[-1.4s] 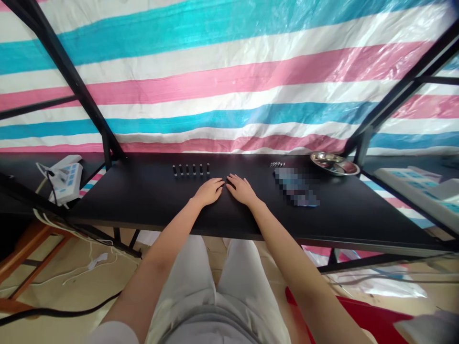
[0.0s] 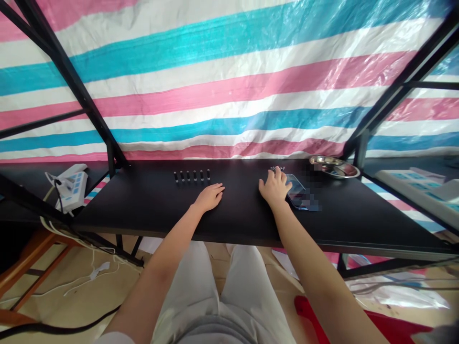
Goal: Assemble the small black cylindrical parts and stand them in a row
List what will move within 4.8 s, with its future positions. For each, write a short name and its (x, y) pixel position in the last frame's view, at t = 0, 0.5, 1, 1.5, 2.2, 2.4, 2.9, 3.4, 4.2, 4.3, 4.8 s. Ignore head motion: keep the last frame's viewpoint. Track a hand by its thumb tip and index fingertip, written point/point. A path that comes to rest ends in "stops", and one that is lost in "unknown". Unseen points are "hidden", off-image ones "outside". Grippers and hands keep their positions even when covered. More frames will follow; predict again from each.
small black cylindrical part: (209, 175) (209, 175) (212, 176) (215, 177) (224, 181) (225, 181) (225, 181) (223, 181) stops
left hand: (221, 193)/(225, 188) (211, 184)/(210, 172) (212, 180)/(207, 166) (212, 180)/(215, 176) (219, 183)/(220, 178) (220, 184)/(222, 179) (220, 182)/(221, 181) (218, 180)/(217, 188) (221, 183)/(220, 182) stops
right hand: (261, 180)/(267, 172) (247, 185)/(246, 177) (241, 188)/(238, 181) (231, 177)/(228, 173) (230, 176)/(230, 174) (231, 176)/(231, 174) (231, 176)/(232, 174) (230, 176)/(231, 175) (231, 176)/(229, 177) (228, 178)/(226, 179) (222, 185)/(222, 185)

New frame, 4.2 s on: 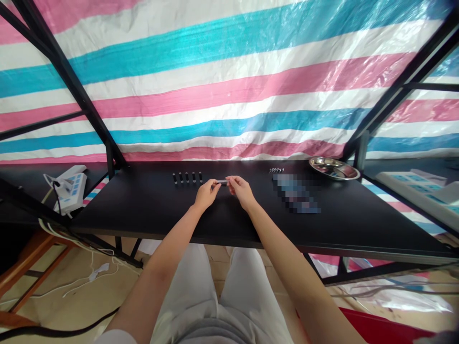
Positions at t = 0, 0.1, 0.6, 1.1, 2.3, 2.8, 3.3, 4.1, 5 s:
small black cylindrical part: (222, 182) (221, 181) (219, 181) (222, 183) (236, 165) stops
small black cylindrical part: (200, 177) (200, 177) (200, 177) (200, 177) (200, 177) (200, 177) (205, 178) (212, 179) (223, 185)
left hand: (219, 185)/(219, 184) (219, 185)/(219, 184) (217, 183)/(218, 183) (218, 185)/(223, 183) (222, 189)/(225, 192) (220, 187)/(223, 189) (204, 182)/(197, 169) (208, 181)/(210, 177) (218, 186)/(220, 183)
right hand: (230, 178)/(228, 179) (227, 180)/(225, 181) (220, 187)/(220, 188) (218, 191)/(220, 192) (236, 168)/(237, 168) (239, 169)/(238, 169) (240, 173)/(242, 166) (236, 175)/(235, 173) (230, 177)/(227, 178)

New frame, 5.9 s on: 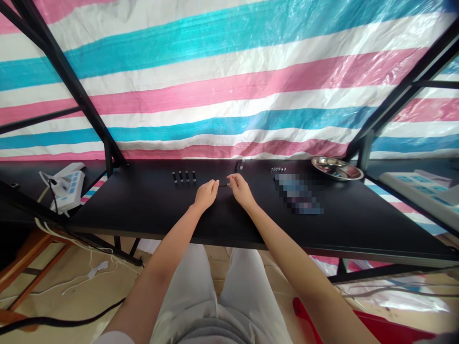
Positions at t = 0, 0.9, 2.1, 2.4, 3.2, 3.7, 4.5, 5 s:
small black cylindrical part: (223, 185) (218, 181) (239, 169) stops
small black cylindrical part: (194, 177) (194, 177) (194, 177) (194, 177) (194, 177) (194, 177) (196, 175) (216, 182)
left hand: (217, 182)/(216, 193) (212, 179)/(212, 179) (218, 186)/(221, 185) (219, 186)/(223, 186) (219, 187)/(223, 186) (209, 183)/(210, 177) (199, 178)/(199, 176) (219, 182)/(216, 181)
right hand: (230, 178)/(228, 179) (227, 186)/(225, 186) (240, 172)/(242, 174) (238, 171)/(239, 172) (239, 172)/(241, 173) (239, 172)/(242, 170) (238, 178)/(237, 177) (225, 180)/(222, 178)

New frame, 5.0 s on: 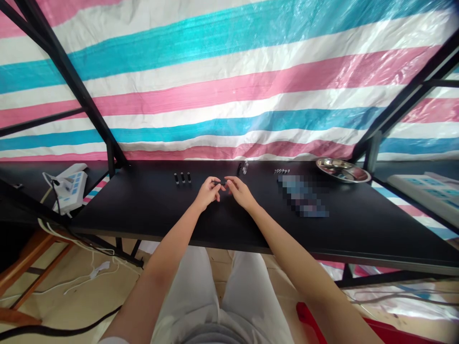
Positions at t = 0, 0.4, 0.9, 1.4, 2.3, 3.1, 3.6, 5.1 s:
small black cylindrical part: (219, 183) (220, 185) (220, 185) (219, 184) (221, 187) (216, 182) (211, 178) (240, 175)
left hand: (221, 184)/(219, 182) (223, 186)/(220, 184) (221, 185)/(219, 184) (222, 184)/(219, 187) (218, 180)/(215, 195) (221, 184)/(220, 184) (216, 180)/(212, 182) (241, 177)/(238, 176)
right hand: (228, 182)/(225, 179) (228, 182)/(225, 180) (228, 182)/(226, 181) (228, 182)/(225, 181) (229, 182)/(226, 182) (225, 189)/(224, 187) (242, 181)/(240, 179) (247, 186)/(248, 184)

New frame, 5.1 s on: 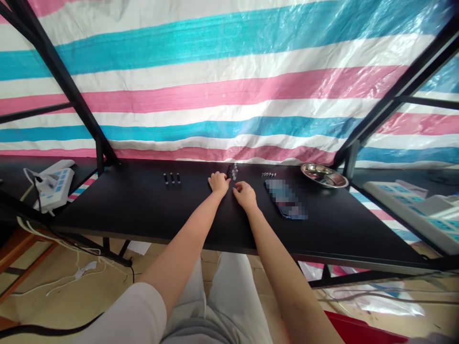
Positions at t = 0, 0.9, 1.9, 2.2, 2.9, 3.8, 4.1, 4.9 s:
small black cylindrical part: (179, 178) hidden (213, 190) (217, 189) (210, 190) (211, 191) (206, 185) (206, 190)
left hand: (229, 179)/(227, 179) (184, 185)/(182, 173) (209, 195)/(218, 184) (210, 195)/(219, 186) (209, 192)/(211, 188) (214, 195)/(214, 190) (211, 189)/(210, 187) (211, 192)/(210, 190)
right hand: (234, 189)/(235, 186) (234, 191)/(232, 191) (222, 191)/(221, 187) (222, 192)/(219, 190) (219, 193)/(216, 190) (217, 194)/(213, 190) (220, 192)/(217, 189) (233, 182)/(234, 184)

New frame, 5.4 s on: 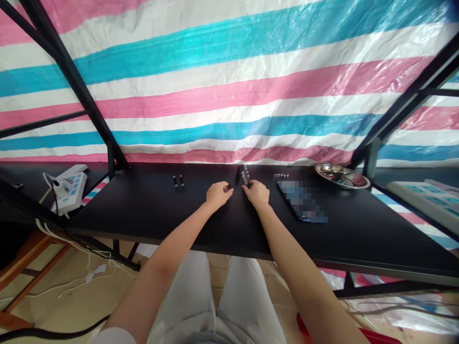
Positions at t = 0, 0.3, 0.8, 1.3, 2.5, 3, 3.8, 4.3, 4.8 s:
small black cylindrical part: (228, 186) (238, 180) stops
small black cylindrical part: (181, 181) (181, 181) (181, 181) (181, 181) (217, 189) (214, 188) (206, 183) (210, 188) (218, 190)
left hand: (232, 190)/(230, 191) (240, 183)/(237, 185) (238, 186)/(234, 185) (201, 186)/(198, 174) (217, 190)/(216, 188) (215, 188)/(215, 187) (211, 182)/(208, 184) (216, 189)/(212, 190) (224, 193)/(220, 193)
right hand: (244, 186)/(248, 183) (246, 189)/(248, 189) (246, 189)/(249, 191) (232, 194)/(237, 198) (224, 193)/(221, 193) (224, 194)/(221, 192) (230, 195)/(228, 194) (245, 190)/(246, 191) (247, 189)/(248, 190)

